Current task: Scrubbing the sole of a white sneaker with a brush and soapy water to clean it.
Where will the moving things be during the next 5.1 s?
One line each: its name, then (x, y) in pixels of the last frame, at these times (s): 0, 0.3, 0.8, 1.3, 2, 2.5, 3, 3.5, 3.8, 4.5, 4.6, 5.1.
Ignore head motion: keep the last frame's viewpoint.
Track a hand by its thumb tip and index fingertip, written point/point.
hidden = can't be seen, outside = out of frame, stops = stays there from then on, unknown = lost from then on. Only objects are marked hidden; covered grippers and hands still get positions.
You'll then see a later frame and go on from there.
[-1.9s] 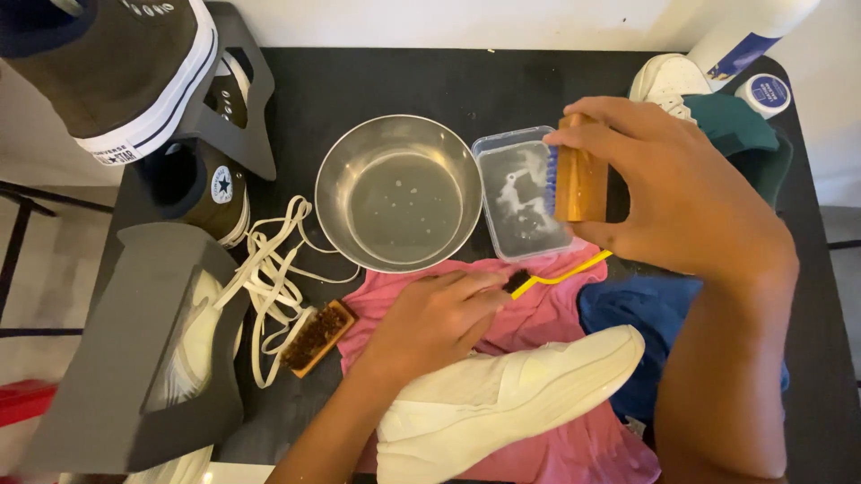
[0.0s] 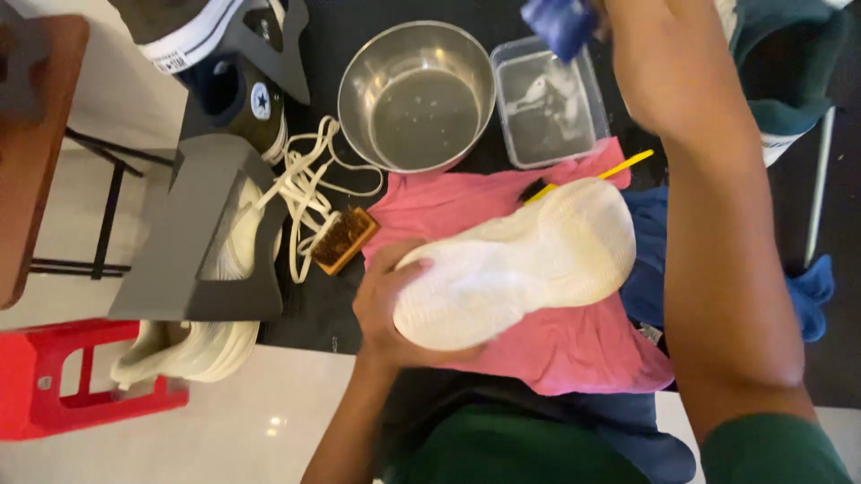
white sneaker: (514, 266) (506, 277) (510, 282) (506, 290) (505, 284) (507, 283) (505, 284) (507, 280) (509, 283) (502, 283) (507, 284) (510, 279)
wooden brush with blue bristles: (568, 21) (577, 183) (591, 189) (591, 197) (579, 222) (604, 195) (605, 206) (549, 269) (595, 207) (571, 220) (583, 209) (537, 255)
left hand: (482, 346)/(430, 265) (491, 349)/(404, 269) (407, 279)/(428, 261) (404, 291)/(433, 287) (417, 303)/(431, 281) (472, 339)/(427, 278) (475, 339)/(421, 276) (483, 336)/(426, 277) (481, 346)/(418, 281) (475, 346)/(409, 279) (483, 349)/(407, 280) (489, 353)/(415, 281)
right hand: outside/(636, 24) (560, 173)/(561, 172) (561, 196)/(561, 191) (556, 199)/(556, 200) (540, 221)/(547, 226) (565, 188)/(567, 200) (566, 197)/(571, 208) (513, 262)/(540, 286) (552, 198)/(568, 217) (529, 215)/(541, 227) (539, 201)/(551, 212) (504, 245)/(525, 261)

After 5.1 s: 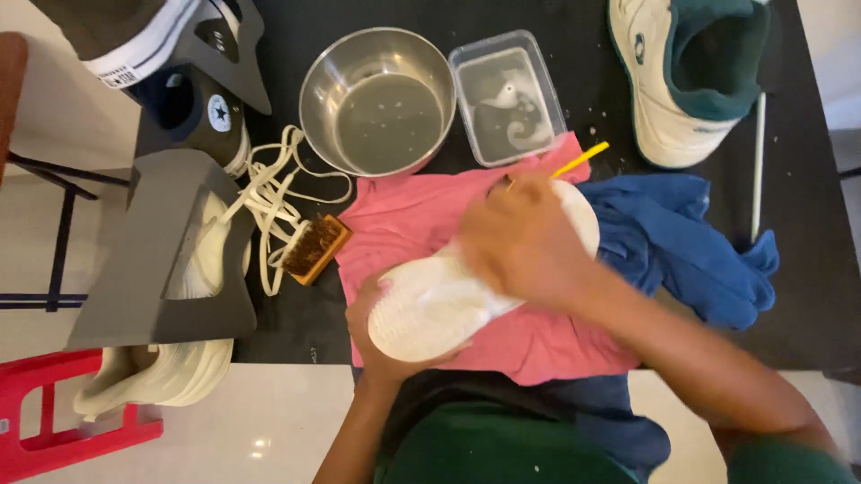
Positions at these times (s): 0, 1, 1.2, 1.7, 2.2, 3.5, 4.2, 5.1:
wooden brush with blue bristles: (502, 245) (508, 228) (526, 184) (500, 239) (473, 277) (498, 305) (563, 265) (595, 247)
left hand: (466, 345)/(388, 281) (443, 320)/(414, 272) (464, 343)/(398, 273) (406, 307)/(406, 275) (397, 297)/(411, 277) (439, 349)/(388, 289) (426, 331)/(393, 277) (457, 339)/(377, 276)
right hand: (469, 237)/(492, 251) (492, 215)/(499, 234) (483, 176)/(500, 189) (458, 236)/(479, 251) (435, 259)/(457, 276) (455, 283)/(486, 303) (531, 236)/(546, 270) (552, 219)/(572, 264)

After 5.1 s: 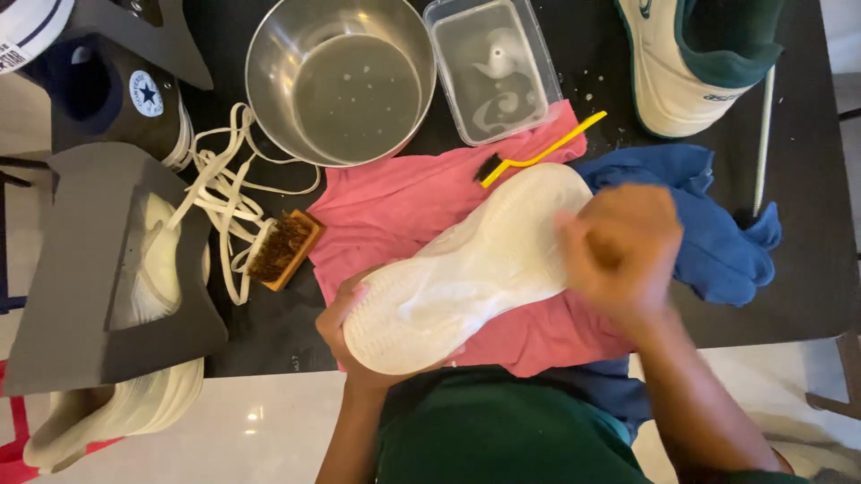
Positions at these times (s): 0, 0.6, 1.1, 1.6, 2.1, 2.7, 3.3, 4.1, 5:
wooden brush with blue bristles: (608, 246) (516, 328) (497, 323) (482, 328) (552, 243) (569, 204) (514, 273) (525, 242) (489, 255)
left hand: (455, 347)/(361, 286) (432, 315)/(375, 288) (429, 310)/(365, 294) (439, 359)/(371, 298) (447, 366)/(366, 292) (420, 327)/(378, 288) (445, 335)/(367, 296) (452, 340)/(368, 297) (448, 347)/(371, 299)
right hand: (560, 214)/(582, 264) (472, 297)/(503, 332) (448, 301)/(480, 332) (425, 317)/(469, 335) (518, 261)/(544, 217) (519, 207)/(536, 214) (477, 261)/(486, 269) (478, 229)/(494, 248) (444, 232)/(465, 265)

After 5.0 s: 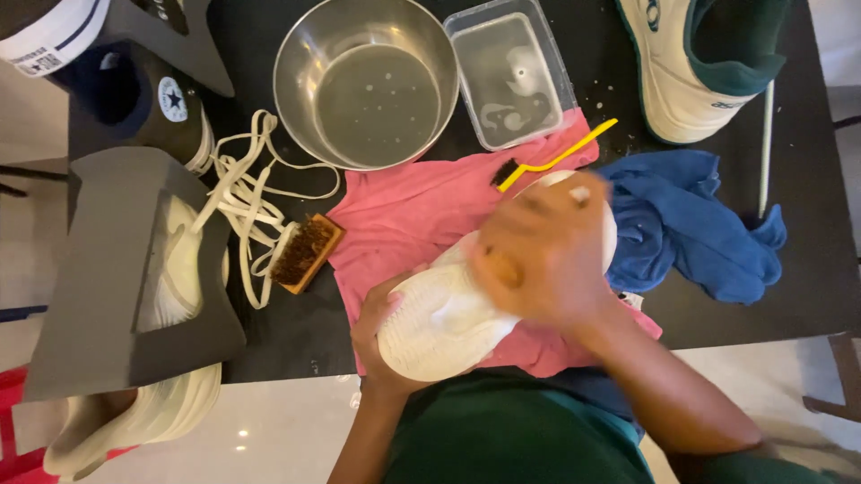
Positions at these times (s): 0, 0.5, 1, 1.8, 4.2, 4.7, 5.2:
wooden brush with blue bristles: (522, 250) (520, 279) (568, 261) (498, 333) (438, 300) (539, 292) (518, 299)
left hand: (476, 344)/(402, 297) (474, 340)/(399, 301) (469, 337)/(403, 303) (462, 351)/(399, 307) (462, 360)/(387, 290) (464, 362)/(387, 290) (465, 369)/(398, 285)
right hand: (478, 228)/(498, 260) (470, 269)/(499, 293) (516, 252)/(547, 274) (451, 316)/(476, 333) (382, 297)/(391, 311) (491, 273)/(503, 283) (462, 306)/(479, 318)

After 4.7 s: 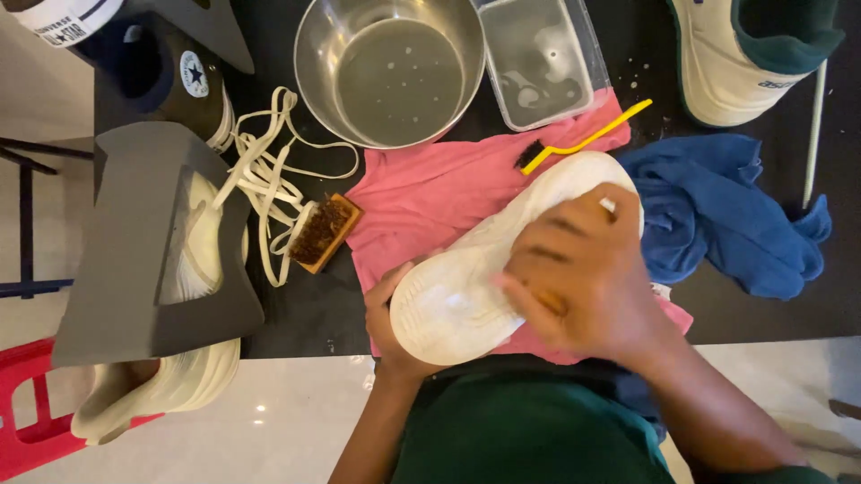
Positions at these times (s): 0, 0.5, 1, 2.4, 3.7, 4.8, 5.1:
white sneaker: (514, 258) (513, 257) (499, 262) (479, 202) (563, 226) (525, 222) (527, 224)
wooden brush with blue bristles: (565, 272) (544, 278) (563, 143) (383, 49) (542, 27) outside outside
left hand: (483, 343)/(407, 267) (483, 349)/(418, 262) (482, 352)/(401, 244) (416, 262)/(404, 214) (538, 303)/(557, 191) (508, 259)/(523, 209) (492, 258)/(501, 225)
right hand: (516, 251)/(527, 262) (484, 283)/(502, 296) (559, 185)/(560, 108) (378, 74)/(387, 27) (518, 34)/(549, 1) outside outside

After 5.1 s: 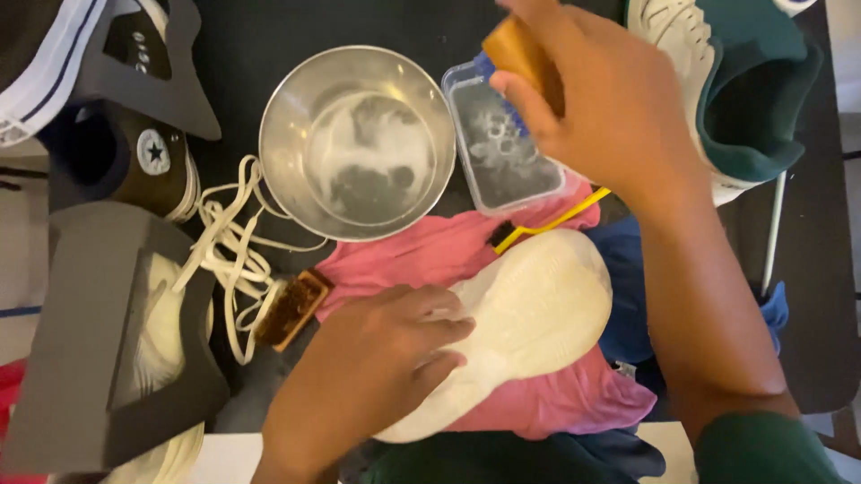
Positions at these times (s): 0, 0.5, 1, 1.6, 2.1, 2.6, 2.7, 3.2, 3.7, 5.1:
white sneaker: (495, 333) (485, 347) (475, 354) (482, 347) (489, 346) (482, 347) (484, 347) (476, 347) (478, 348) (483, 340)
wooden brush with blue bristles: (519, 65) (520, 92) (506, 357) (600, 322) (565, 374) (483, 414) (537, 380) (467, 409) (451, 390) (434, 356)
left hand: (459, 369)/(469, 334) (461, 444)/(405, 370) (456, 435)/(380, 365) (446, 435)/(389, 370) (445, 405)/(386, 374) (443, 425)/(377, 377) (439, 429)/(381, 372) (423, 437)/(381, 365) (436, 447)/(366, 343) (420, 405)/(364, 349)
right hand: (504, 87)/(504, 9) (524, 80)/(542, 86) (473, 345)/(487, 332) (560, 307)/(570, 311) (526, 348)/(543, 357) (445, 398)/(472, 399) (499, 364)/(508, 364) (416, 407)/(430, 409) (402, 400)/(406, 404) (374, 354)/(389, 361)

